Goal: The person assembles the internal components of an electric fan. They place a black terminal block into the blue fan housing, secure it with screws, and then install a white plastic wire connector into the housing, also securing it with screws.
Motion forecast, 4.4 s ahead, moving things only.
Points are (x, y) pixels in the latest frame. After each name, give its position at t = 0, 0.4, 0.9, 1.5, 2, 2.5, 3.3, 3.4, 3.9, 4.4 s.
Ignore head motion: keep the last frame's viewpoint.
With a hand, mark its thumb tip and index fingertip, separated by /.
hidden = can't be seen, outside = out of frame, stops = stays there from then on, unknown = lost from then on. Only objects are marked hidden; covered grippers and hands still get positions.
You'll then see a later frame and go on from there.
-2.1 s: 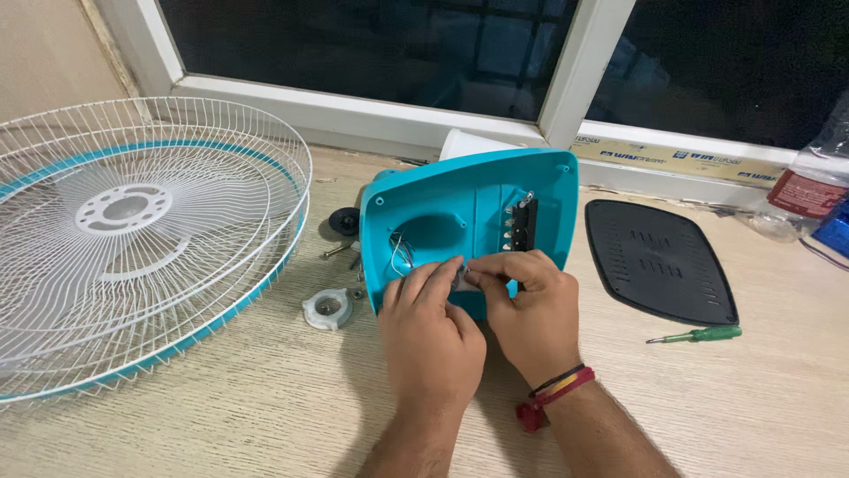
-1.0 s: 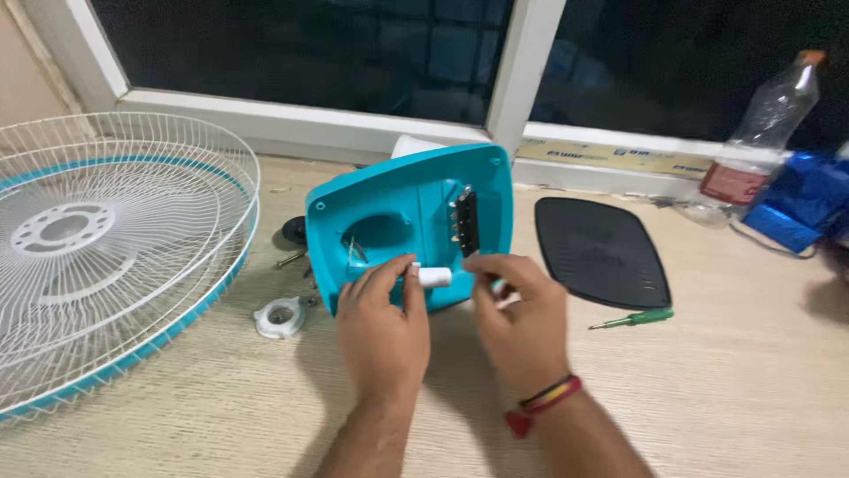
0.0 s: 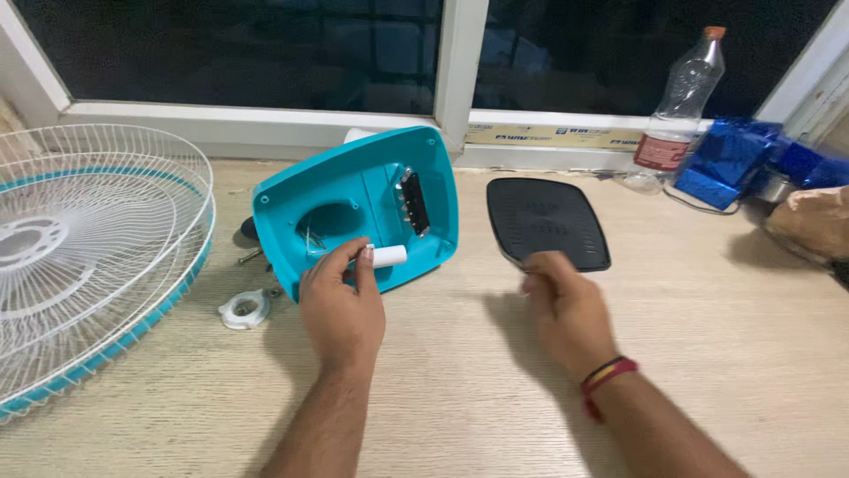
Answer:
white cylindrical wired connector: (389, 255) (388, 252) (387, 252) (388, 246) (384, 246) (382, 242) (380, 242) stops
green screwdriver: (529, 271) (403, 282) (403, 277) (400, 278) (382, 258) (380, 259) (377, 252) (385, 257) (380, 250) (374, 240)
left hand: (368, 252)/(366, 244) (362, 253)/(363, 241) (364, 250)/(364, 240) (369, 255)/(365, 238) (370, 262)/(362, 241) (371, 262)/(356, 237) stops
right hand: (529, 281)/(519, 270) (394, 286)/(389, 264) (399, 286)/(393, 261) (398, 283)/(391, 261) (391, 258)/(407, 258) (386, 263)/(402, 268) (389, 257)/(401, 252) (385, 258)/(400, 250) (383, 252)/(397, 247) (381, 247)/(397, 234)

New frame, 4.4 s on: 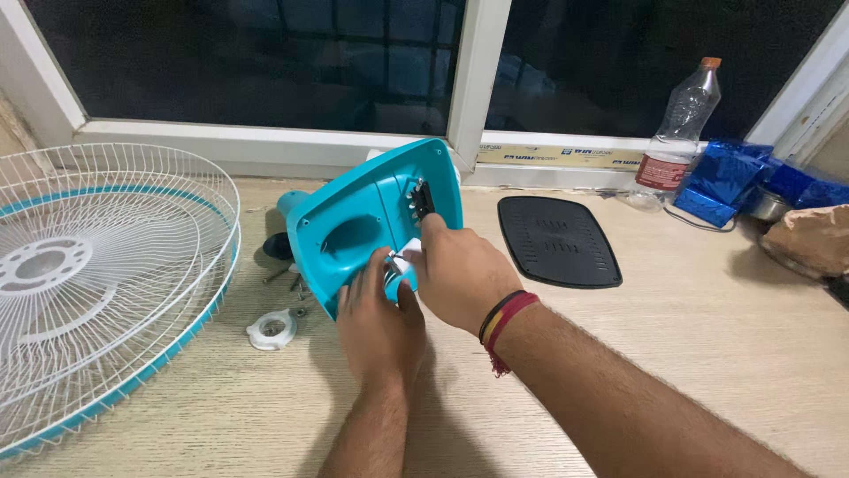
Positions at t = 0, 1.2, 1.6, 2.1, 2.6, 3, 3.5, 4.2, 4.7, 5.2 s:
teal fan base housing: (374, 226) (364, 223) (363, 223) (365, 223) (364, 223) (363, 221) (378, 220) (418, 255) (419, 263) (428, 260)
white cylindrical wired connector: (407, 255) (394, 262) (392, 263) (394, 263) (394, 264) (392, 263) (399, 265) (434, 306) (427, 307) (441, 298)
green screwdriver: (415, 259) (407, 254) (411, 254) (412, 256) (411, 257) (413, 259) (455, 254) (475, 299) (476, 315) (475, 334)
left hand: (405, 284)/(386, 250) (409, 290)/(373, 247) (408, 289)/(372, 249) (405, 289)/(374, 246) (406, 286)/(374, 248) (396, 290)/(376, 248) (406, 290)/(384, 250) (435, 324)/(417, 277) (374, 330)/(317, 305) (391, 307)/(357, 265)
right hand: (416, 265)/(430, 252) (412, 260)/(424, 265) (411, 261)/(419, 263) (412, 263)/(418, 263) (414, 269)/(413, 257) (409, 264)/(419, 253) (453, 266)/(445, 252) (483, 303)/(472, 307) (475, 327)/(467, 320) (471, 347)/(476, 337)

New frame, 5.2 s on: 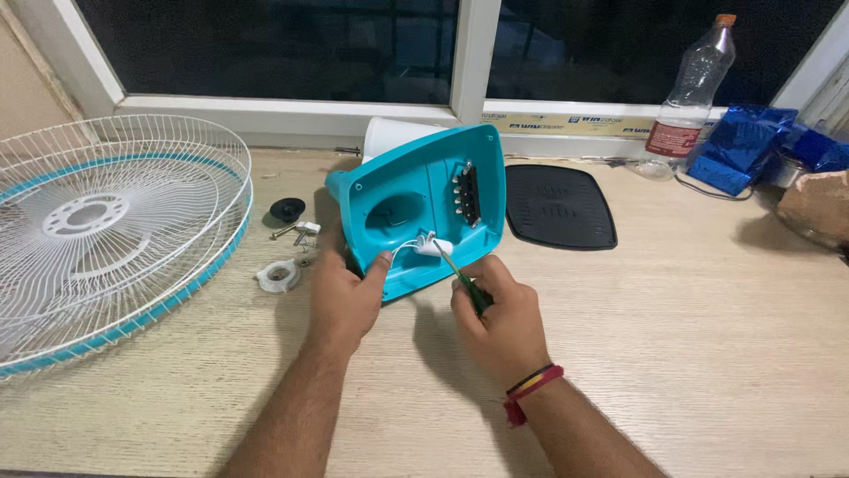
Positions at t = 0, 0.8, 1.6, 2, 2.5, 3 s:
green screwdriver: (463, 278) (462, 274) (464, 268) (454, 243) hidden hidden
right hand: (458, 289)/(464, 280) (456, 283)/(457, 274) (457, 278)/(459, 267) (461, 252)/(460, 245) (442, 231)/(455, 244) (460, 253)/(465, 247)

